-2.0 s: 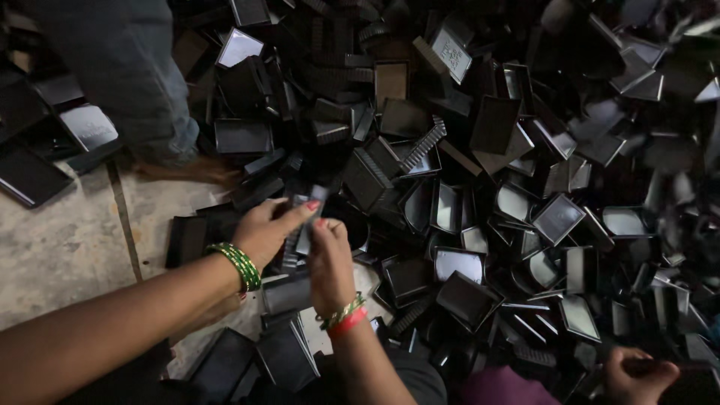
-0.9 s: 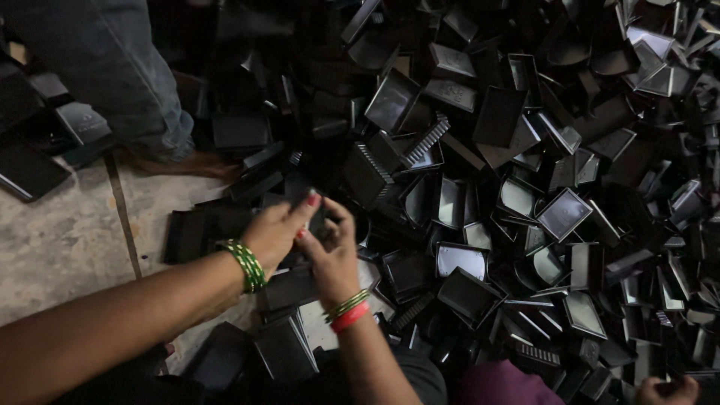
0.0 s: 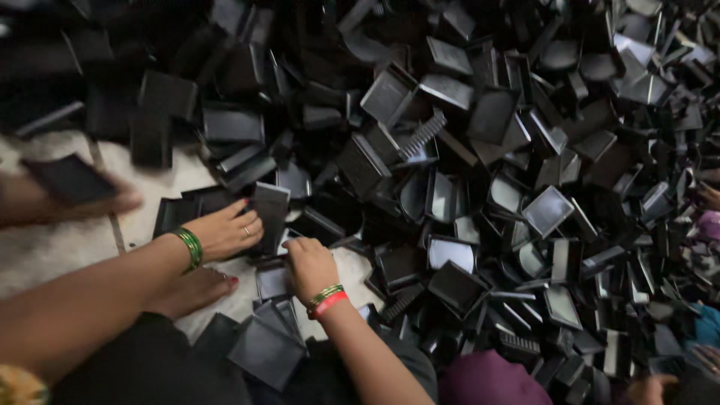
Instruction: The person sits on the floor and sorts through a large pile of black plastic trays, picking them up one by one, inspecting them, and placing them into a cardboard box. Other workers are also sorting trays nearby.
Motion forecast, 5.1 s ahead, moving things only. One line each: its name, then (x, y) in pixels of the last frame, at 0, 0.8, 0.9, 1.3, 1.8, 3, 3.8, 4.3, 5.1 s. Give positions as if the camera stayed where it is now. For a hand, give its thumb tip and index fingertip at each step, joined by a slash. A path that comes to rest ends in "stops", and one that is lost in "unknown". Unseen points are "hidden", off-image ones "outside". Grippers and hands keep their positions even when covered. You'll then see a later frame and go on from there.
black ribbed plastic case: (268, 216) (315, 211) (318, 217) (327, 222) (325, 225) (285, 322) stops
black plastic tray: hidden hidden hidden hidden hidden (245, 189) (271, 193) (271, 194) (290, 186)
black ribbed tray lid: hidden hidden hidden hidden hidden (368, 154) (283, 192) (284, 192) hidden
left hand: (247, 243)/(266, 228) (307, 211)/(313, 200) (310, 216)/(316, 204) (317, 225)/(323, 206) (315, 229)/(300, 232) (264, 198)/(249, 196) (268, 155)/(291, 185) (263, 157)/(282, 169) (281, 161)/(280, 169)
right hand: (289, 259)/(283, 245) (328, 204)/(305, 194) (325, 209)/(327, 189) (332, 209)/(327, 185) (350, 201)/(330, 209) (351, 166)/(377, 140) (281, 196)/(300, 163) (278, 194)/(304, 156) (321, 186)/(303, 165)

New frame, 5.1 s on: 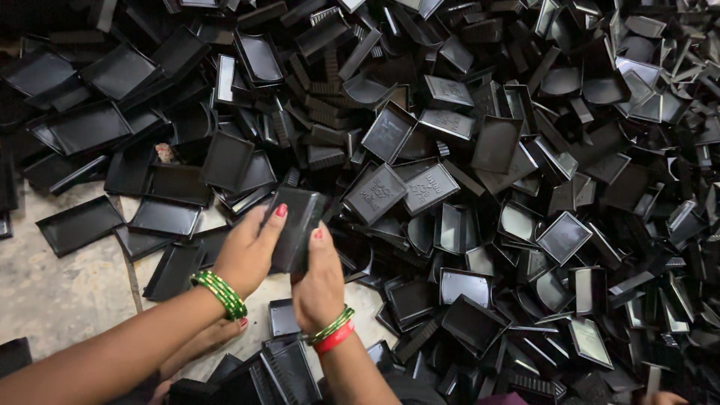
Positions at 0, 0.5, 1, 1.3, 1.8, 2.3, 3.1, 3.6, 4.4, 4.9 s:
black plastic tray: (292, 230) (286, 238) (295, 375) (302, 378) (302, 378) (302, 378) (302, 378) (302, 378) hidden hidden
black embossed tray lid: (376, 194) (376, 194) (376, 194) (376, 194) (376, 194) (391, 194) (337, 265) (337, 280) (308, 384) (257, 388)
shallow black plastic tray: (285, 317) (285, 317) (285, 317) (283, 314) (333, 311) (342, 312) (349, 267) (347, 280) hidden hidden
left hand: (280, 209)/(281, 214) (277, 221)/(255, 242) (266, 291)/(247, 269) (290, 265)/(307, 251) (292, 216)/(264, 187) (384, 233)/(378, 182) (335, 286)/(337, 252) (335, 304)/(341, 268) outside/(235, 324) outside/(166, 354)
right hand: (321, 232)/(302, 211) (292, 256)/(290, 240) (295, 356)/(304, 338) (270, 339)/(265, 303) (315, 327)/(333, 291) (334, 328)/(330, 291) (369, 240)/(354, 223) (355, 240)/(348, 229) (295, 351)/(311, 338) (248, 368)/(306, 334)

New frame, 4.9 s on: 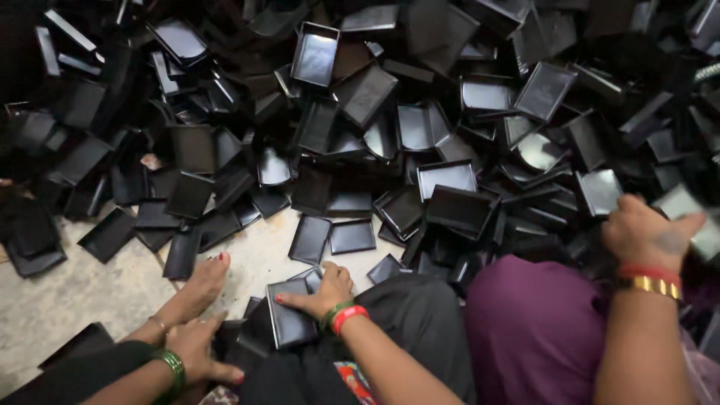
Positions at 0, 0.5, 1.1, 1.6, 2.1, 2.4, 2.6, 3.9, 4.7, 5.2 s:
black plastic tray: hidden (265, 305) (296, 307) (274, 280) outside hidden hidden hidden hidden hidden
black embossed tray lid: (291, 312) (301, 290) (301, 303) (297, 262) outside hidden hidden hidden hidden hidden
black plastic case: hidden hidden hidden hidden hidden hidden hidden (299, 132) (260, 274) (249, 265)
left hand: (237, 381)/(222, 310) (271, 302)/(230, 287) (268, 308)/(259, 290) (232, 284)/(227, 258) outside outside unknown
right hand: (281, 299)/(327, 264) (287, 271)/(326, 276) (288, 275)/(290, 287) (284, 232)/(278, 252) outside outside (123, 281)/(146, 251) (266, 241)/(298, 220) (269, 274)/(281, 237) (244, 267)/(254, 233)

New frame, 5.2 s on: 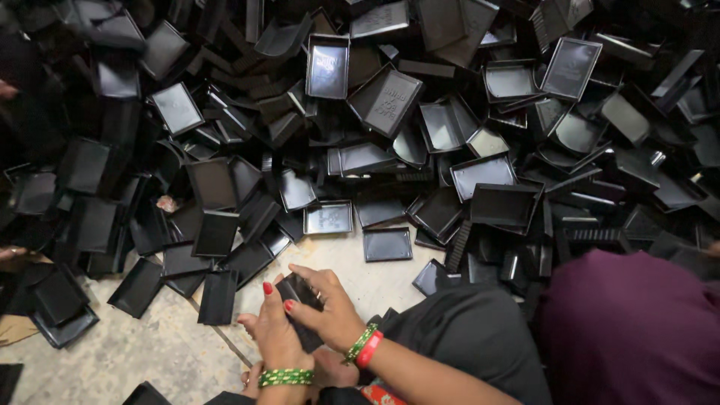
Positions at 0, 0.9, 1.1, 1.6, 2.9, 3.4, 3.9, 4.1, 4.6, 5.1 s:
black plastic case: (302, 309) (336, 292) stops
shallow black plastic tray: (217, 297) (217, 289) (195, 306) (301, 314) (290, 307) hidden hidden hidden hidden hidden
black ribbed tray lid: (327, 217) (320, 216) (306, 216) (317, 307) (296, 306) (307, 299) (352, 316) stops
shallow black plastic tray: (146, 396) (146, 396) (146, 396) (146, 396) (146, 396) (146, 396) (160, 399) (191, 368) (211, 328) (210, 333)
left hand: (266, 290)/(287, 279) (236, 285)/(212, 272) (196, 296)/(189, 283) (305, 300)/(306, 285) (283, 292)/(298, 284) (298, 287)/(290, 290) outside/(141, 372) (199, 376)/(175, 361) (237, 327)/(191, 327) (242, 315)/(201, 319)
right hand: (293, 310)/(294, 269) (312, 233)/(308, 201) (318, 223)/(316, 199) (307, 291)/(302, 271) (299, 296)/(296, 266) (310, 295)/(324, 286) (330, 252)/(351, 233) (297, 219)/(310, 191) (269, 195)/(271, 173) (321, 221)/(321, 223)

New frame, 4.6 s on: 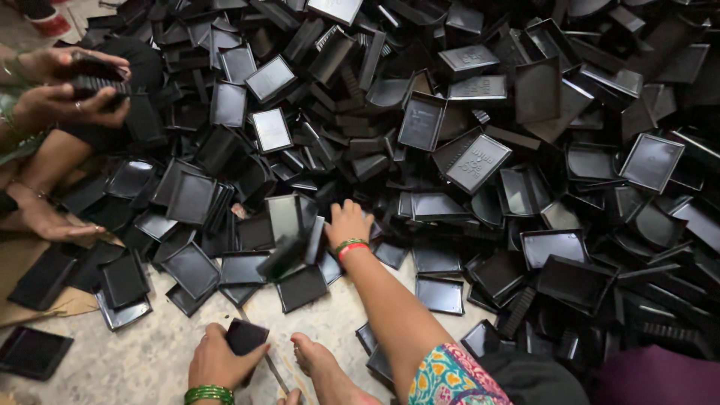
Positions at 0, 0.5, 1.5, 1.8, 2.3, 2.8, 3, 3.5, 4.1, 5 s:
shallow black plastic tray: (244, 343) (240, 354) (285, 348) (327, 339) (337, 347) (393, 373) (401, 375) stops
black ribbed tray lid: hidden (366, 251) (309, 392) (332, 330) (341, 344) hidden hidden hidden hidden hidden
black embossed tray lid: (477, 162) (477, 162) (477, 162) (477, 162) (477, 162) (477, 162) (477, 162) (477, 162) (458, 163) (368, 311)
black plastic tray: hidden hidden hidden hidden hidden hidden hidden hidden (490, 242) (370, 308)
left hand: (266, 347)/(222, 337) (277, 336)/(235, 331) (259, 308)/(288, 325) (284, 313)/(318, 319) (306, 330)/(321, 320) (340, 323)/(323, 323) (284, 353)/(279, 299) (314, 297)/(285, 272) (459, 182)/(432, 155) (359, 330)/(354, 305)
right hand: (325, 222)/(331, 202) (377, 259)/(375, 261) outside/(305, 356) (338, 327)/(342, 288) (341, 337)/(339, 300) (390, 361)/(396, 352) (396, 311)/(398, 287) (597, 278)/(576, 273) (681, 291)/(672, 267) (384, 316)/(375, 274)

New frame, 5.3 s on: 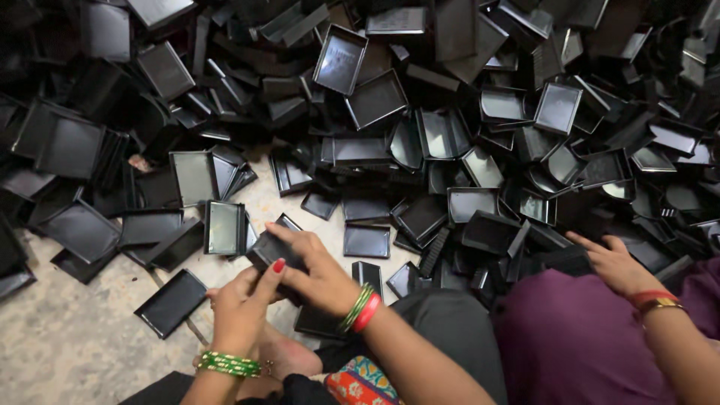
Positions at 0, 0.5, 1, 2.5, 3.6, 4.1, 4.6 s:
black plastic case: (306, 279) (306, 279) (306, 279) (298, 295) stops
black embossed tray lid: (277, 261) (344, 292) (356, 273) (321, 274) (304, 285) (301, 290) (301, 290)
glossy black plastic tray: hidden (288, 236) (288, 236) (288, 236) (288, 236) (292, 241) (153, 294)
left hand: (276, 272)/(281, 272) (319, 311)/(321, 324) (327, 303)/(302, 311) (281, 262)/(282, 283) (274, 272)/(291, 293) (275, 245)/(301, 222) (182, 287)/(177, 275)
right hand: (284, 274)/(277, 226) (348, 294)/(348, 255) (339, 270)/(381, 251) (317, 269)/(327, 260) (527, 256)/(548, 233) (599, 224)/(601, 213) (623, 244)/(620, 232)

